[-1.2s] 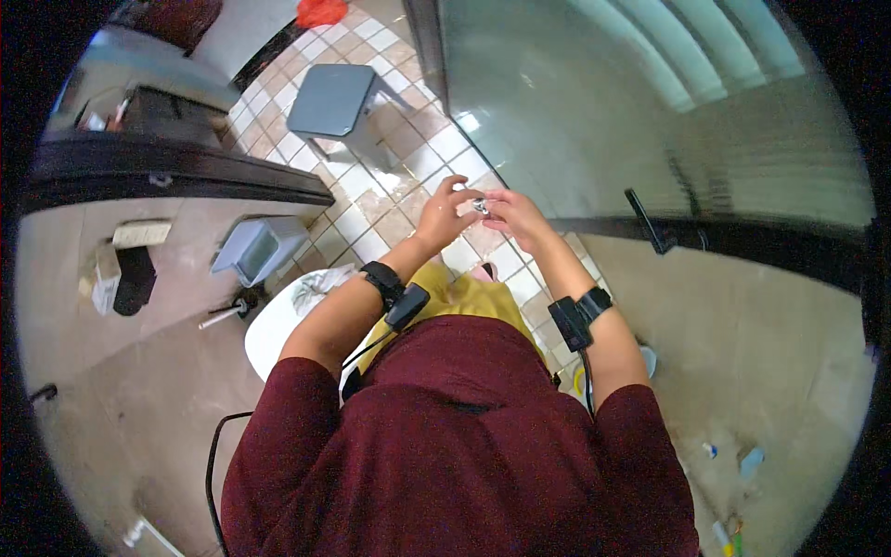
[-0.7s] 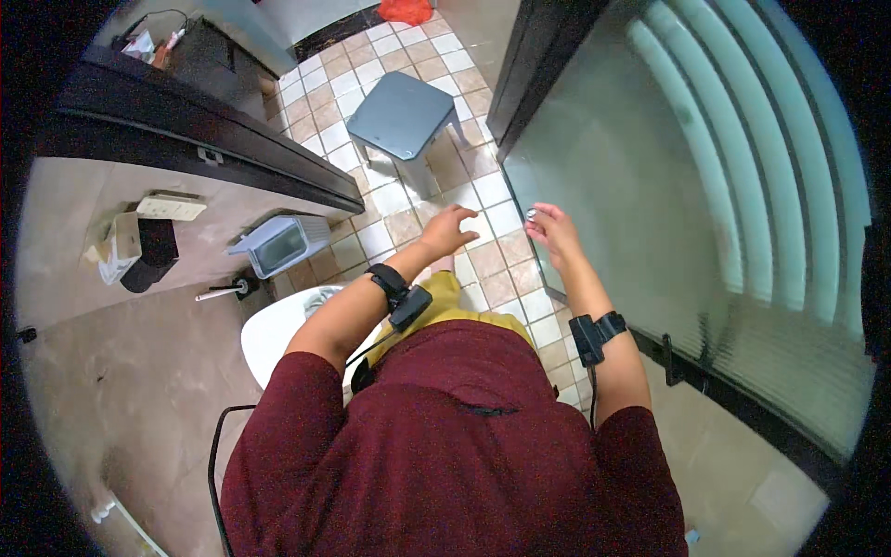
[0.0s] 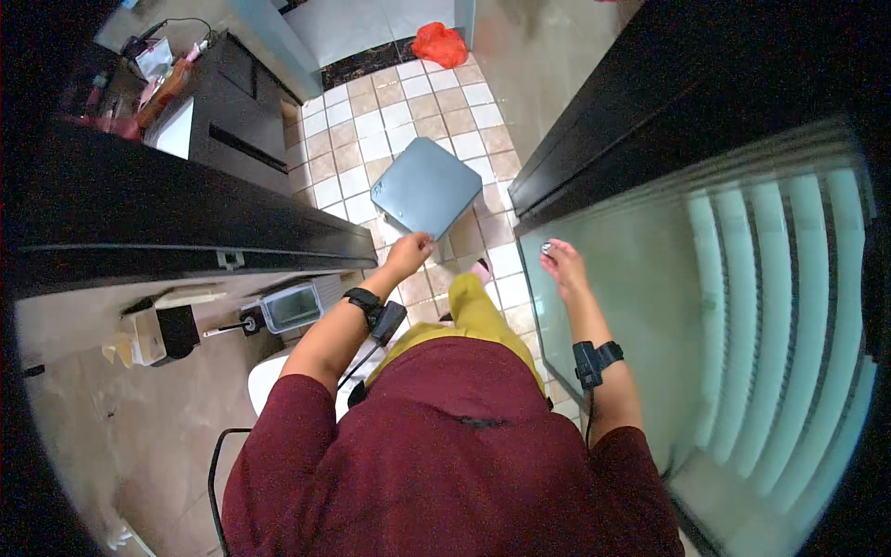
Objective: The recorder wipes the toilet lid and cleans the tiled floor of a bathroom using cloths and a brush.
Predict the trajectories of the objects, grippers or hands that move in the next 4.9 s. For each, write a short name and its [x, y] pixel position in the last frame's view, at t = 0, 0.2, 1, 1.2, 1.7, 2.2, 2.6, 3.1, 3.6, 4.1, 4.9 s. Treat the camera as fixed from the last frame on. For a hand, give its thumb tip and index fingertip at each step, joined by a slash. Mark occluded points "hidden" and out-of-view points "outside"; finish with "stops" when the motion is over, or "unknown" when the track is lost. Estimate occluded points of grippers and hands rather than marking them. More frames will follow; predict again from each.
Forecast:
small crumpled silvery scrap: [546, 248] [538, 216] [537, 171] [530, 158] [504, 111] [473, 78] [445, 57] [435, 25] [435, 17] [445, 26] [445, 38]
left hand: [429, 250]/[429, 242] [425, 220]/[423, 214] [432, 182]/[429, 179] [427, 175]/[424, 173] [410, 134]/[408, 134] [370, 108]/[369, 111] [357, 102]/[356, 106] [381, 58]/[381, 62] [389, 28]/[388, 32] [426, 23]/[424, 27] [420, 47]/[419, 51]
right hand: [550, 249]/[549, 242] [542, 215]/[541, 210] [539, 171]/[537, 167] [532, 157]/[529, 154] [504, 108]/[502, 107] [474, 76]/[474, 77] [447, 53]/[447, 54] [435, 22]/[436, 25] [435, 14]/[437, 17] [447, 23]/[448, 26] [445, 35]/[447, 37]

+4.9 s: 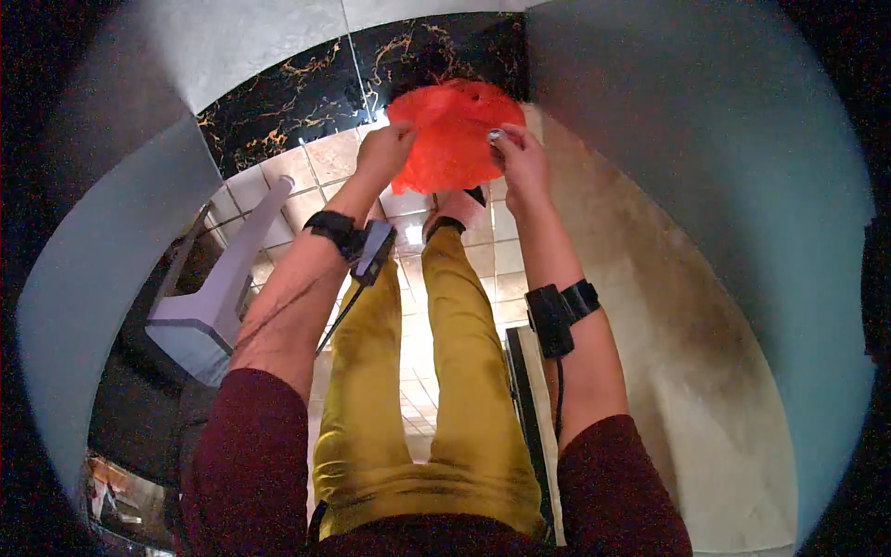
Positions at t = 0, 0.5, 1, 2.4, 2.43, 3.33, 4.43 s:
small crumpled silvery scrap: [494, 136] hidden hidden [450, 235] [447, 236] hidden hidden
red plastic bag: [451, 135] [445, 155] [435, 163] [440, 205] [440, 207] [384, 179] [414, 238]
left hand: [415, 133]/[410, 128] [398, 182]/[406, 171] [399, 214]/[401, 207] [414, 300]/[431, 276] [413, 300]/[429, 276] [324, 250]/[353, 238] [417, 240]/[429, 227]
right hand: [494, 134]/[500, 123] [478, 169]/[488, 141] [460, 162]/[465, 151] [449, 232]/[449, 224] [446, 235]/[447, 226] [495, 246]/[499, 232] [437, 279]/[440, 264]

